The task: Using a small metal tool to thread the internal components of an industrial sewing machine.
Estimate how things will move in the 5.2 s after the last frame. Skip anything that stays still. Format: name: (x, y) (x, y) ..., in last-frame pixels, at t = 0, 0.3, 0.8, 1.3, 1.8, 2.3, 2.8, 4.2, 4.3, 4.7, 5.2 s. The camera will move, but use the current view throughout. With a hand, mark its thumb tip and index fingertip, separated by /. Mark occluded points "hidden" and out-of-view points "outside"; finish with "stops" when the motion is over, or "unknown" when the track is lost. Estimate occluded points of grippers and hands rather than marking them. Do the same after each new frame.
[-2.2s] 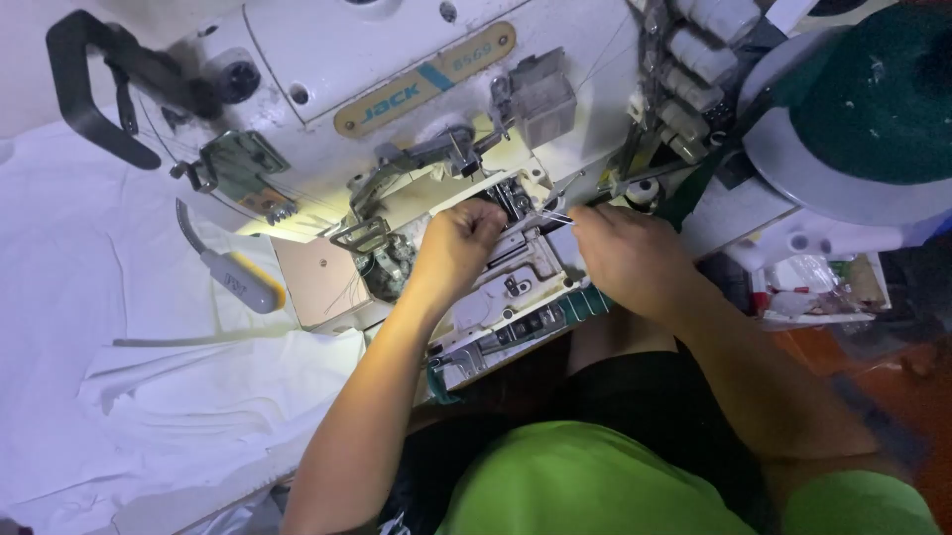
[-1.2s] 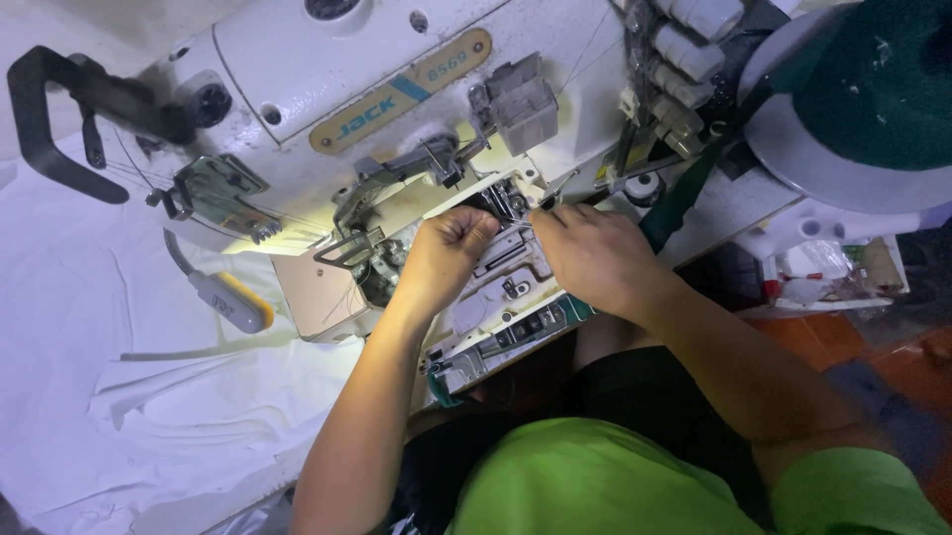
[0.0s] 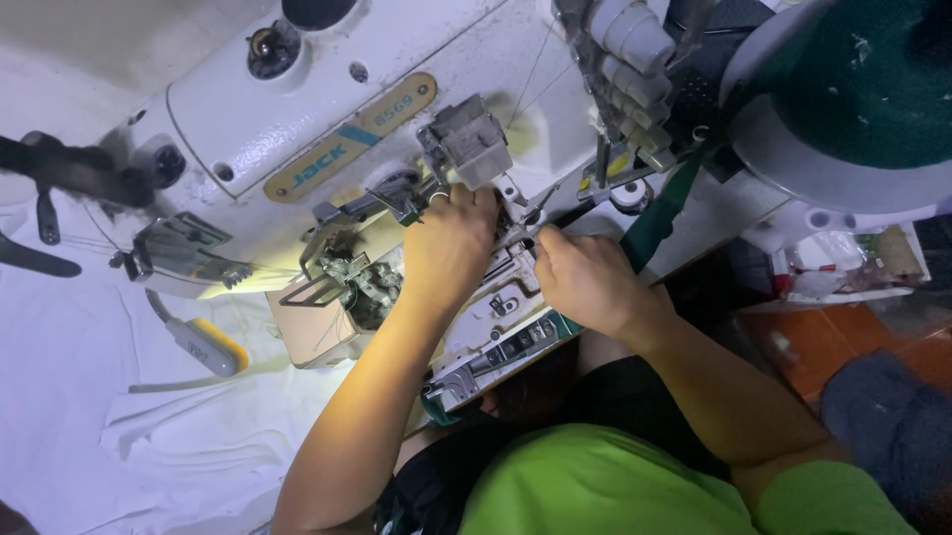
metal tweezers: (531, 247) (528, 247) (537, 248) (520, 370) (541, 430) (514, 334) (436, 300) hidden hidden (458, 353) (464, 352)
thin white sewing thread: hidden hidden hidden (510, 424) (486, 392) (460, 358) (431, 339) (421, 353) (422, 354) (415, 348) (423, 345)
left hand: (480, 210)/(475, 215) (475, 214)/(472, 218) (461, 298)/(445, 315) (516, 444)/(501, 470) (489, 438)/(514, 401) (441, 363)/(450, 366) (431, 347)/(439, 334) (415, 360)/(416, 288) (415, 361)/(416, 289) (417, 361)/(428, 287) (388, 321)/(430, 284)
right hand: (536, 253)/(547, 256) (537, 260)/(542, 259) (553, 266)/(546, 245) (507, 391)/(496, 379) (524, 447)/(519, 441) (479, 328)/(488, 348) (417, 323)/(444, 343) (478, 528)/(480, 532) (459, 471)/(447, 472) (428, 360)/(405, 339) (426, 343)/(418, 344)

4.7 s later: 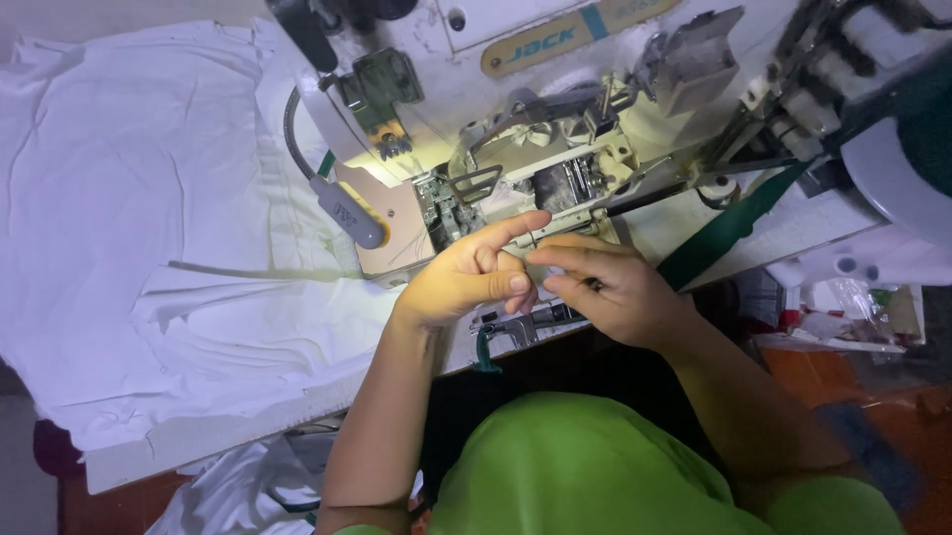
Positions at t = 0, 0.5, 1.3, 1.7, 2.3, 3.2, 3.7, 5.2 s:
metal tweezers: (583, 281) (583, 284) (580, 270) (580, 258) (580, 239) (576, 257) (607, 231) (591, 248)
thin white sewing thread: (530, 270) (537, 269) (534, 257) (531, 237) (546, 243) (548, 246) (558, 236) (553, 247)
left hand: (527, 285)/(547, 216) (509, 238)/(549, 214) (523, 256)/(531, 258) (519, 224)/(526, 229) (537, 250)/(544, 185) (543, 245)/(548, 253) (544, 237)/(546, 255) (551, 251)/(557, 263)
right hand: (548, 283)/(529, 257) (546, 267)/(535, 266) (548, 252)/(535, 258) (544, 248)/(529, 246) (561, 251)/(540, 227) (557, 247)/(554, 250) (580, 222)/(562, 212) (563, 236)/(557, 243)

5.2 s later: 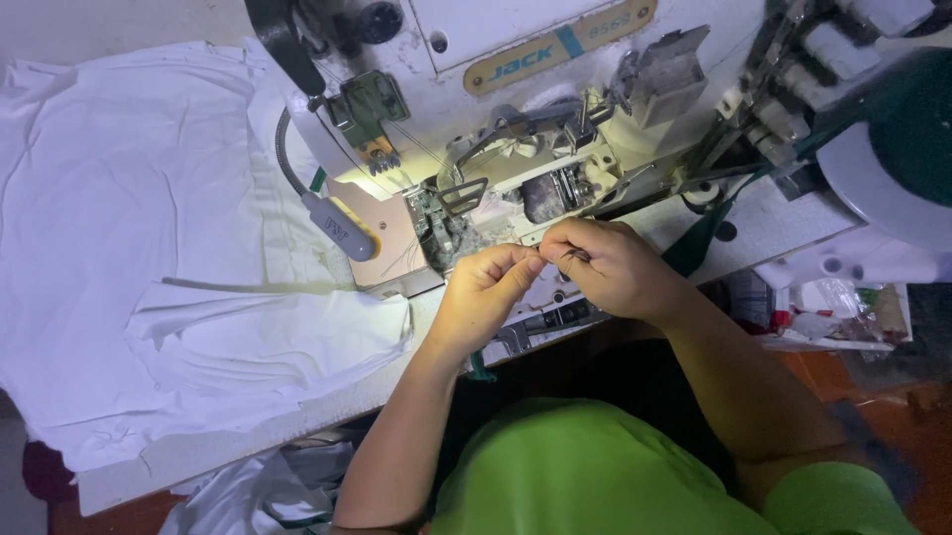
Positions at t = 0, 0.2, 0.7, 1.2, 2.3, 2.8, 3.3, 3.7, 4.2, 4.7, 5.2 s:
metal tweezers: (579, 256) (591, 245) (602, 382) (657, 397) (620, 254) (634, 243) (632, 178) (619, 177) (609, 184) stops
thin white sewing thread: (541, 256) (543, 257) (534, 236) (538, 236) (532, 236) (547, 235) (578, 182) hidden hidden hidden hidden
left hand: (539, 260)/(546, 270) (533, 247)/(542, 261) (526, 235)/(534, 242) (529, 234)/(536, 244) (530, 236)/(540, 234) (550, 246)/(543, 218) (559, 262)/(566, 257) (573, 266)/(575, 250) (579, 267)/(579, 244) stops
right hand: (551, 245)/(545, 251) (557, 250)/(558, 235) (595, 335)/(556, 335) (670, 391)/(594, 369) (573, 254)/(562, 236) (587, 238)/(575, 227) (609, 182)/(605, 181) (604, 184)/(599, 182) (594, 179)/(595, 188) (597, 179)/(595, 191) (600, 176)/(605, 192)

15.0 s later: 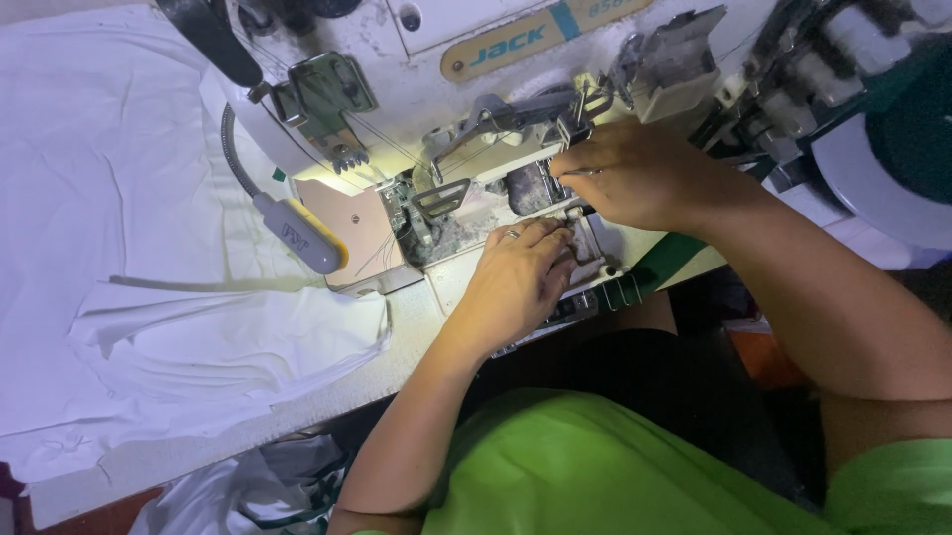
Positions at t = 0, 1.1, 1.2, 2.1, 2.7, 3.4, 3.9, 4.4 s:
metal tweezers: (580, 172) (585, 172) (582, 171) (580, 174) (577, 173) (577, 167) (570, 176) (578, 204)
left hand: (571, 269)/(568, 246) (570, 269)/(569, 243) (570, 269)/(569, 243) (570, 269)/(571, 242) (571, 268)/(569, 242) (573, 268)/(571, 242) (557, 251)/(554, 235) (525, 212)/(524, 198)
right hand: (572, 179)/(565, 181) (571, 185)/(566, 177) (571, 183)/(561, 177) (563, 187)/(561, 177) (568, 183)/(561, 181) (567, 179)/(568, 173) (556, 184)/(548, 183) (551, 206)/(543, 212)

